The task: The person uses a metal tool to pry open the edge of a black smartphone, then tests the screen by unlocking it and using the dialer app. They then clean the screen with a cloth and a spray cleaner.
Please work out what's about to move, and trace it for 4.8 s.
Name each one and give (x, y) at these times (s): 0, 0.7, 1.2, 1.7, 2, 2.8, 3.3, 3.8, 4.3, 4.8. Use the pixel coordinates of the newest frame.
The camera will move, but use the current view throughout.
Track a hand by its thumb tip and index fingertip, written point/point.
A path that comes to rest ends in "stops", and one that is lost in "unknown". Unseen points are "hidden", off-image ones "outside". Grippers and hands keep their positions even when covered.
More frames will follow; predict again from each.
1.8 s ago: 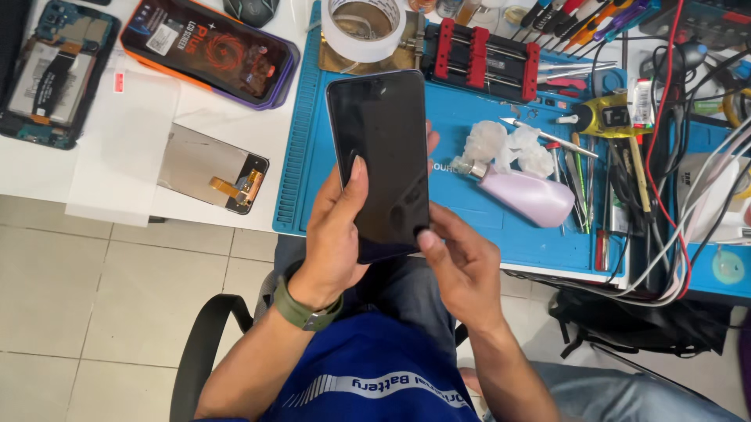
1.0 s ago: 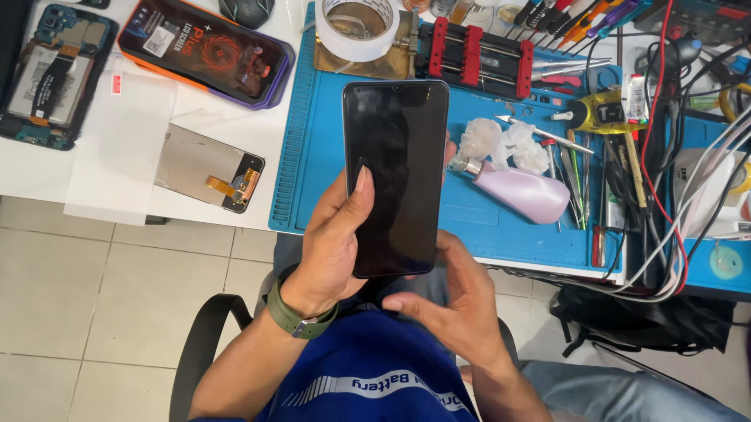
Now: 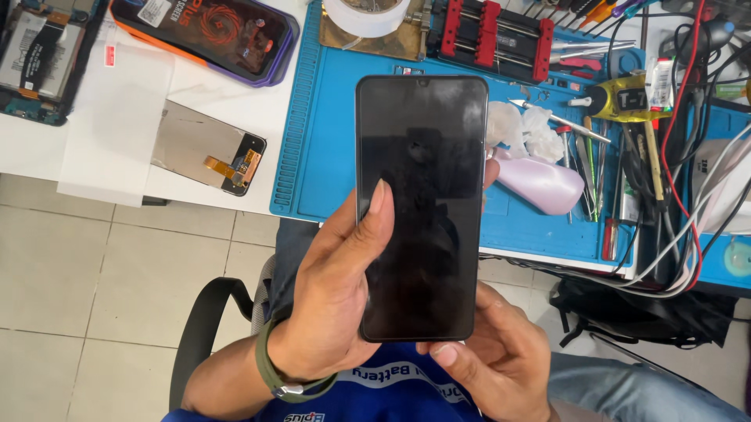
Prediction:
black smartphone: (421, 209) (431, 184) (419, 165) (429, 156) (427, 165) (430, 153) stops
pink pump bottle: (535, 183) (535, 183) (525, 165) (621, 127) (669, 182) hidden hidden hidden hidden (568, 164)
crumpled white tissue: (523, 129) (523, 129) (524, 116) (628, 91) (621, 88) (635, 112) stops
silver craft knife: (564, 122) (564, 122) (564, 122) (564, 122) (564, 122) (546, 95) hidden hidden hidden hidden
left hand: (383, 197)/(435, 154) (429, 177)/(458, 159) (425, 158)/(392, 133) (425, 171)/(419, 126) (415, 225)/(414, 147) (431, 230)/(411, 139) stops
right hand: (440, 354)/(436, 296) (459, 223)/(452, 265) (470, 192)/(514, 131) (599, 132)/(639, 105) (614, 113)/(600, 92) (536, 118)/(535, 105) (513, 101)/(510, 91) (515, 97)/(519, 103) (524, 91)/(530, 105) (566, 78)/(558, 79)

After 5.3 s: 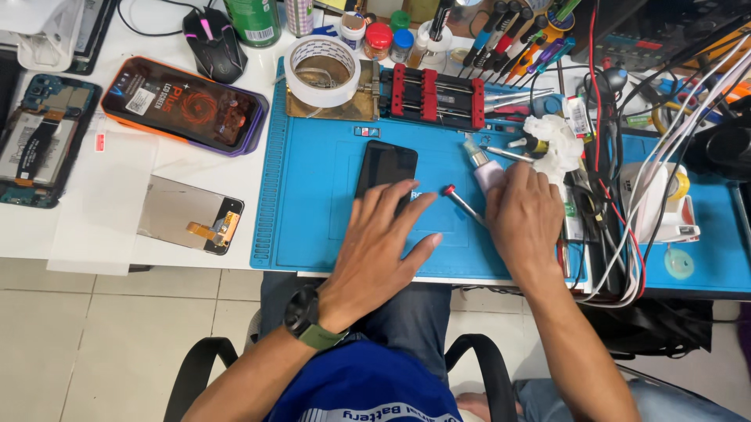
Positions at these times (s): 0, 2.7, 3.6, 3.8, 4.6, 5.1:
thin metal pry blade: hidden hidden hidden (396, 290) (397, 279) (436, 249)
left hand: (440, 243)/(437, 203) (381, 230)/(379, 199) (352, 393)/(356, 372) (362, 361)/(358, 363) (396, 314)/(387, 287) (394, 237)/(363, 181)
right hand: (504, 193)/(511, 194) outside (419, 288)/(417, 292) (408, 301)/(405, 304) (410, 289)/(406, 293) (485, 207)/(490, 211)

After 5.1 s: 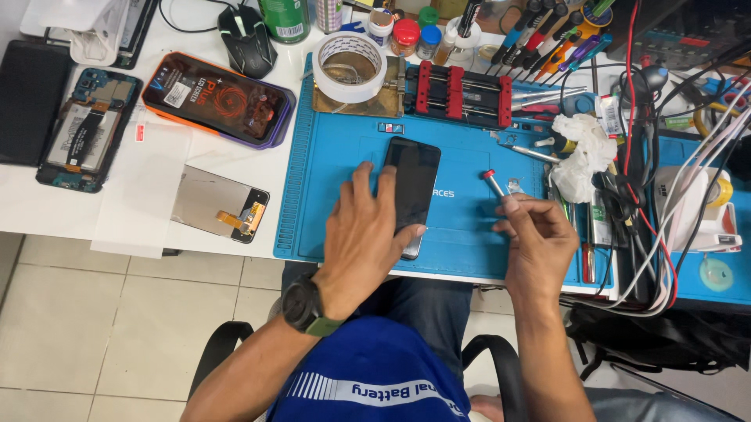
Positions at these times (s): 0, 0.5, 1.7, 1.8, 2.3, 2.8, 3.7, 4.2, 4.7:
black smartphone: (406, 197) (413, 197) (416, 192) (415, 192) (415, 188) (423, 184) (428, 187) (422, 163) (414, 151)
thin metal pry blade: (458, 249) (495, 225) (464, 215) (458, 213) (427, 231) (431, 227) (427, 232) (449, 219) hidden
left hand: (416, 235)/(388, 179) (420, 239)/(405, 162) (397, 249)/(411, 210) (402, 249)/(402, 241) (407, 249)/(402, 229) (392, 231)/(407, 189) (394, 236)/(410, 182) (406, 194)/(399, 187) (409, 213)/(390, 190)
right hand: (510, 208)/(514, 213) (499, 211)/(505, 216) (468, 224)/(469, 222) (466, 223)/(466, 221) (439, 244)/(433, 237) (445, 242)/(442, 236) (441, 244)/(438, 237) (462, 234)/(457, 226) (480, 222)/(475, 198)

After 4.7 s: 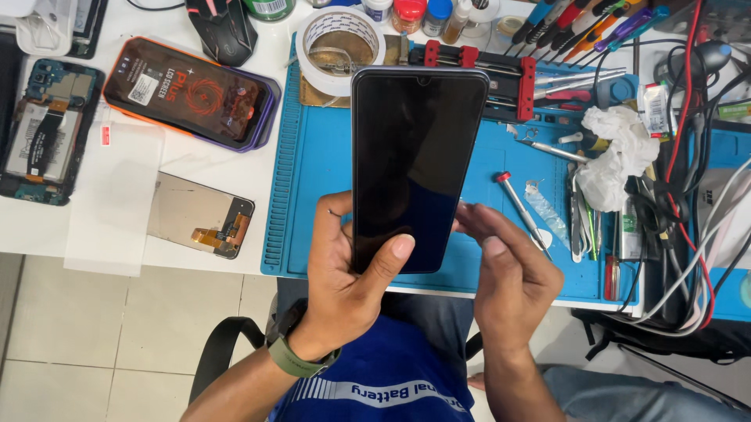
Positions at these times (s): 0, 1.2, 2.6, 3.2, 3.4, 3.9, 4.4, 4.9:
black smartphone: (413, 170) (419, 212) stops
left hand: (405, 247)/(384, 216) (374, 277)/(382, 266) (371, 270)/(383, 264) (376, 266)/(383, 263) (375, 266)/(383, 264) (373, 269)/(377, 273) stops
right hand: (490, 249)/(484, 217) (462, 257)/(463, 245) (417, 277)/(417, 269) stops

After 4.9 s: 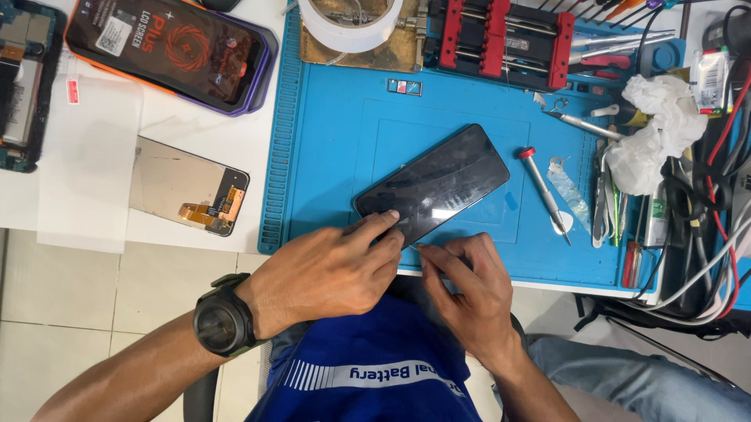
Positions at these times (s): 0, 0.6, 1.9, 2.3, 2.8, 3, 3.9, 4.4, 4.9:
thin metal pry blade: (414, 247) (413, 247) (389, 306) (402, 299) (421, 290) (417, 249) stops
right hand: (422, 263)/(424, 255) (421, 263)/(422, 254) (403, 314)/(416, 322) (485, 289)/(485, 287) (436, 309)/(432, 297) (427, 266)/(427, 259) (423, 262)/(424, 258) stops

